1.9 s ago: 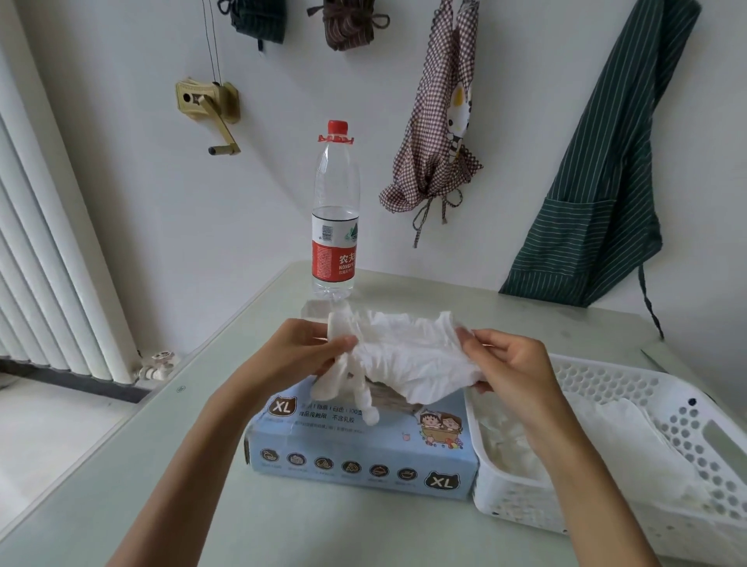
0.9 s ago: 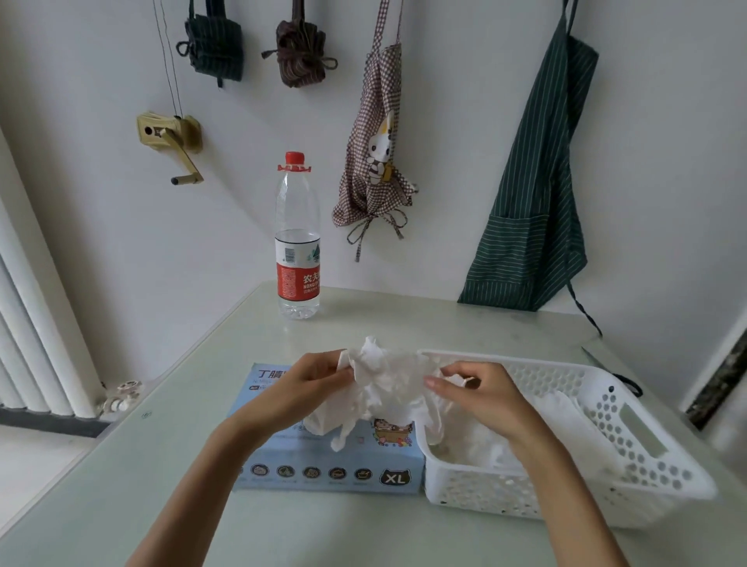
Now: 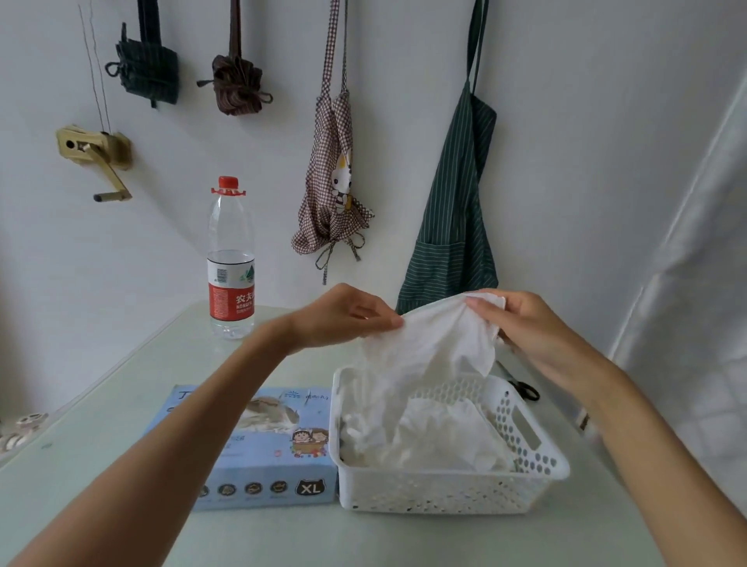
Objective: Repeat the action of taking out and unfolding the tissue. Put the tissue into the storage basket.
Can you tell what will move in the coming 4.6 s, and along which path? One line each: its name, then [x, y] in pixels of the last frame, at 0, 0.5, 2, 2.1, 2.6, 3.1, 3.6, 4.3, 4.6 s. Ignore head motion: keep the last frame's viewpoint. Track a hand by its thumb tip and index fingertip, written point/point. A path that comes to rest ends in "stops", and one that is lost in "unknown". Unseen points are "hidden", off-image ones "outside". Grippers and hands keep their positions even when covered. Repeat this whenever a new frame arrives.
white disposable glove: [423, 357] [443, 365] [427, 433] [427, 434] [409, 433] [414, 432] [429, 435] stops
white disposable glove: hidden hidden hidden hidden hidden hidden hidden [220, 417] [237, 412]
left hand: [403, 323]/[403, 328] [407, 339]/[409, 347] [389, 452]/[396, 406] [386, 459]/[392, 411] [373, 454]/[373, 404] [383, 455]/[383, 431] [231, 401]/[245, 387] [217, 446]/[219, 383] [217, 447]/[218, 377]
right hand: [465, 299]/[447, 303] [503, 283]/[497, 299] [458, 451]/[461, 413] [462, 458]/[464, 416] [436, 450]/[434, 444] [442, 471]/[434, 456] [324, 413]/[325, 411] [231, 415]/[233, 416] [260, 379]/[252, 384]

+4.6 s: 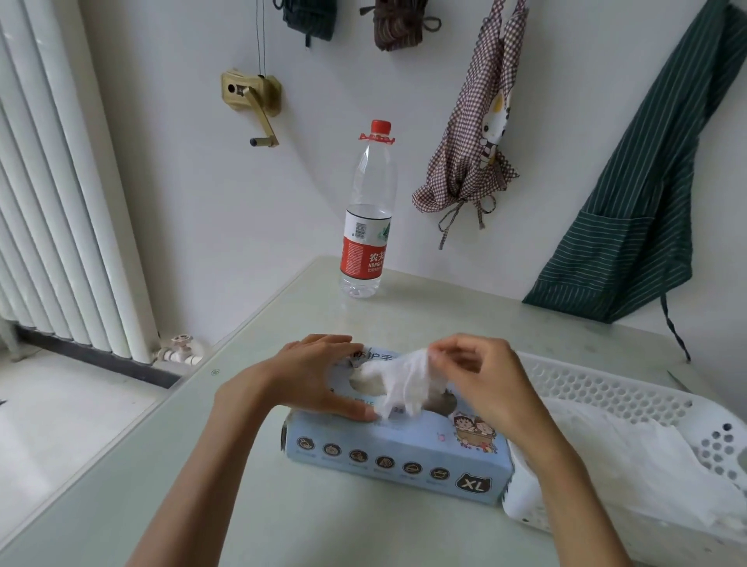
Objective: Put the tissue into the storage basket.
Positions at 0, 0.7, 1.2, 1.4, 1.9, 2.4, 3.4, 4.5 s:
white disposable glove: [403, 381] [394, 351] [411, 354] [392, 350] [424, 342] [550, 302] [710, 404] [618, 451]
left hand: [376, 413]/[367, 337] [376, 317]/[377, 336] [404, 347]/[411, 290] [388, 323]/[399, 309] [390, 330]/[392, 313] [475, 270]/[475, 275] [601, 302]/[609, 294] [549, 430]/[536, 407]
right hand: [427, 350]/[421, 354] [434, 335]/[428, 340] [427, 321]/[422, 323] [402, 357]/[412, 335] [462, 311]/[455, 312] [645, 215]/[632, 232] outside [712, 463]/[694, 451]

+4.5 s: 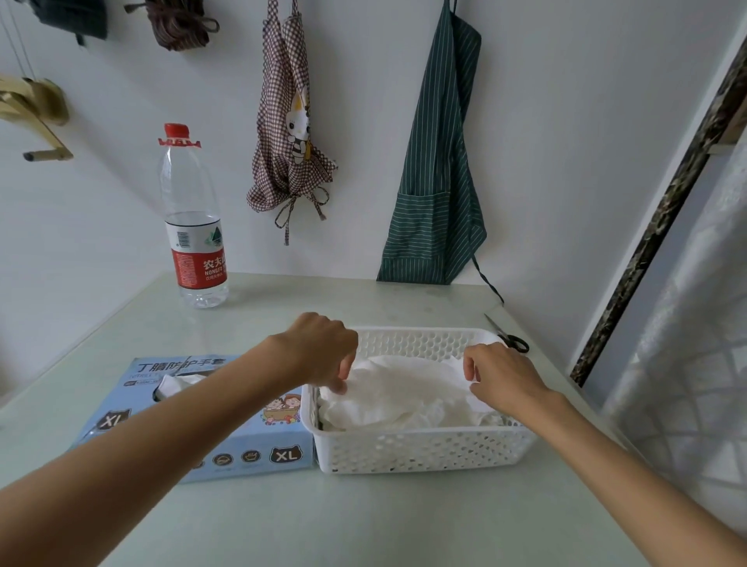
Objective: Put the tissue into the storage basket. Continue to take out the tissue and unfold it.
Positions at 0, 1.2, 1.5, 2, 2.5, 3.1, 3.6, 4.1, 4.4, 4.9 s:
white disposable glove: hidden hidden hidden [185, 386] [208, 352] [212, 395] [224, 391] [257, 351] [247, 356] [190, 374]
left hand: [353, 388]/[347, 372] [386, 431]/[355, 367] [305, 357]/[311, 321] [169, 407]/[174, 350] [170, 410]/[174, 350] [179, 388]/[177, 372] [166, 401]/[194, 390] [180, 383]/[193, 382] [195, 362]/[188, 316] [160, 327]/[163, 334]
right hand: [483, 378]/[468, 373] [470, 426]/[454, 385] [422, 355]/[419, 343] [181, 382]/[199, 364] [230, 320]/[228, 334] [227, 398]/[210, 399] [189, 371]/[213, 378] [273, 289]/[267, 290] [226, 306]/[225, 304] [209, 389]/[230, 350]

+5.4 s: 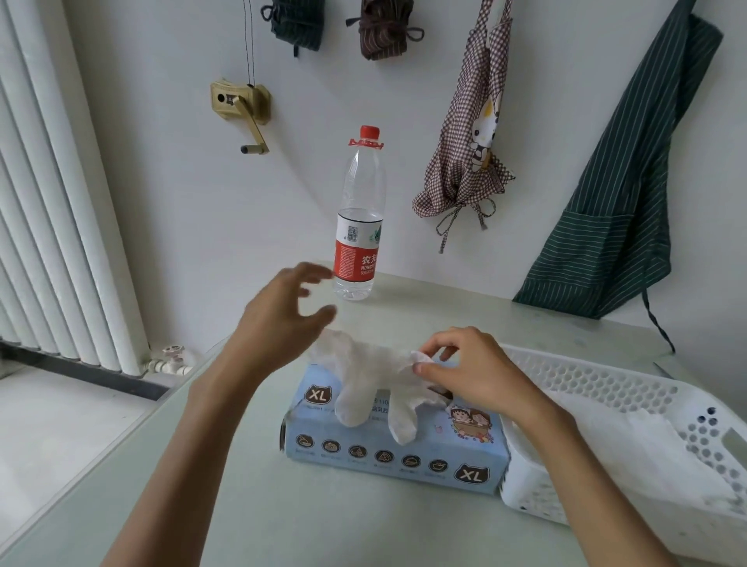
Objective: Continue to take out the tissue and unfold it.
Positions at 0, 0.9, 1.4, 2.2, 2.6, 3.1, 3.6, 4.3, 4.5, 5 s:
white disposable glove: [376, 376] [673, 369] outside [636, 407] [629, 429] [632, 442] [641, 448] [624, 442] [654, 450] [654, 450]
white disposable glove: hidden hidden hidden [491, 407] [491, 407] [491, 407] [491, 407] [491, 407] [491, 407] [407, 394]
left hand: [343, 307]/[334, 275] [560, 299]/[546, 339] [610, 319]/[593, 342] [553, 320]/[550, 315] [583, 337]/[556, 338] [513, 377]/[519, 370] [580, 465]/[561, 396] [546, 458]/[507, 399] [514, 389]/[496, 349] [361, 393]/[361, 353]
right hand: [408, 362]/[410, 361] [669, 289]/[643, 312] outside [677, 351]/[674, 356] [672, 386]/[672, 381] [671, 402]/[670, 385] [647, 476]/[630, 423] [705, 499]/[658, 456] [681, 438]/[645, 401] [410, 400]/[407, 390]

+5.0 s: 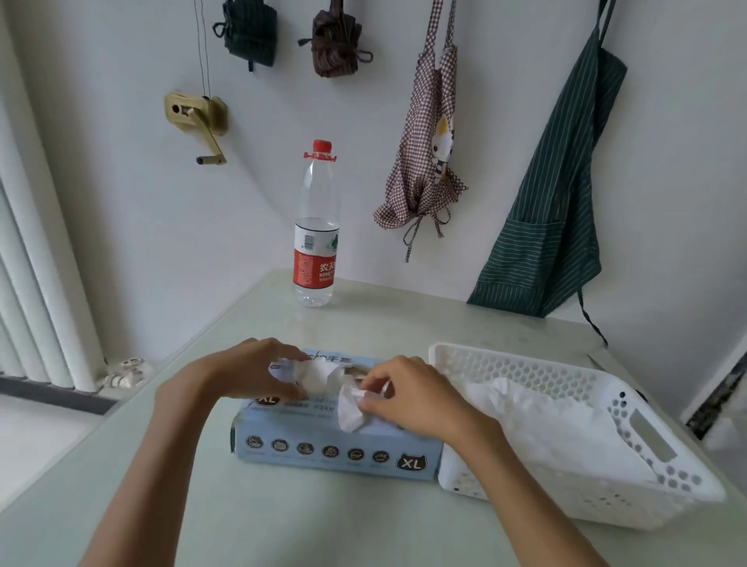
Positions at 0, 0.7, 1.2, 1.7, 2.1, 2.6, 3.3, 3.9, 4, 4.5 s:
white disposable glove: [336, 389] [335, 361] [343, 355] [342, 368] [375, 372] [437, 346] [639, 335] [539, 361] [531, 383] [527, 420]
left hand: [309, 394]/[312, 356] [353, 333]/[350, 327] [328, 321]/[328, 333] [341, 325]/[358, 328] [335, 294]/[335, 286] [438, 320]/[445, 286] [518, 319]/[522, 321] [465, 286]/[466, 291] [476, 319]/[477, 320] [502, 370]/[490, 356]
right hand: [354, 398]/[354, 389] [354, 378]/[369, 346] [377, 340]/[377, 329] [376, 356]/[379, 335] [421, 318]/[416, 312] [476, 292]/[465, 289] [668, 270]/[671, 274] [599, 318]/[606, 306] [600, 357]/[605, 340] [606, 406]/[608, 392]

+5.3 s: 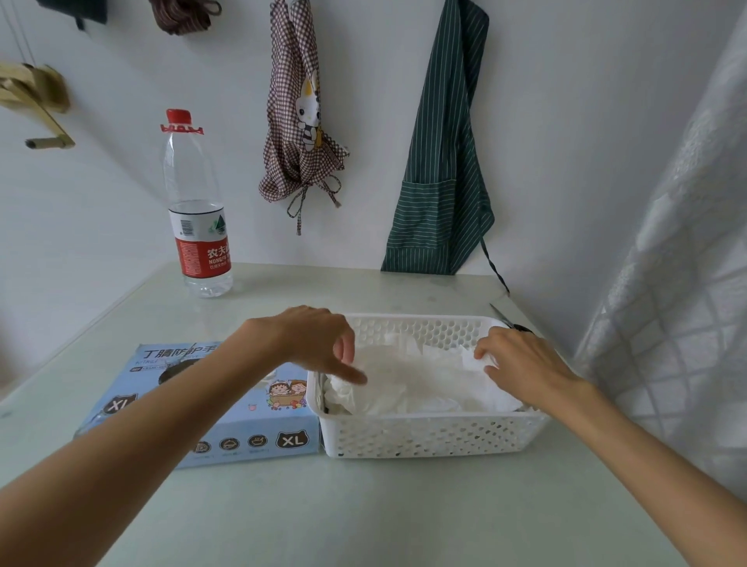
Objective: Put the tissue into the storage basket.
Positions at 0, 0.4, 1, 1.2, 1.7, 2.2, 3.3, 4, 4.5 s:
white disposable glove: [414, 376] [408, 376] [413, 382] [416, 380] [388, 380] [350, 384] stops
white disposable glove: hidden hidden hidden hidden hidden hidden [206, 328] [232, 352] [227, 344]
left hand: [367, 379]/[354, 362] [343, 365]/[349, 349] [363, 422]/[386, 356] [373, 417]/[382, 349] [361, 393]/[348, 337] [193, 387]/[196, 336] [194, 308]/[204, 318] [225, 379]/[232, 280] [220, 312]/[231, 329]
right hand: [485, 356]/[473, 345] [479, 371]/[473, 357] [469, 417]/[430, 361] [470, 416]/[434, 362] [414, 397]/[395, 346] [245, 352]/[238, 341] [193, 355]/[224, 321] [227, 339]/[224, 324] [289, 259]/[277, 260]

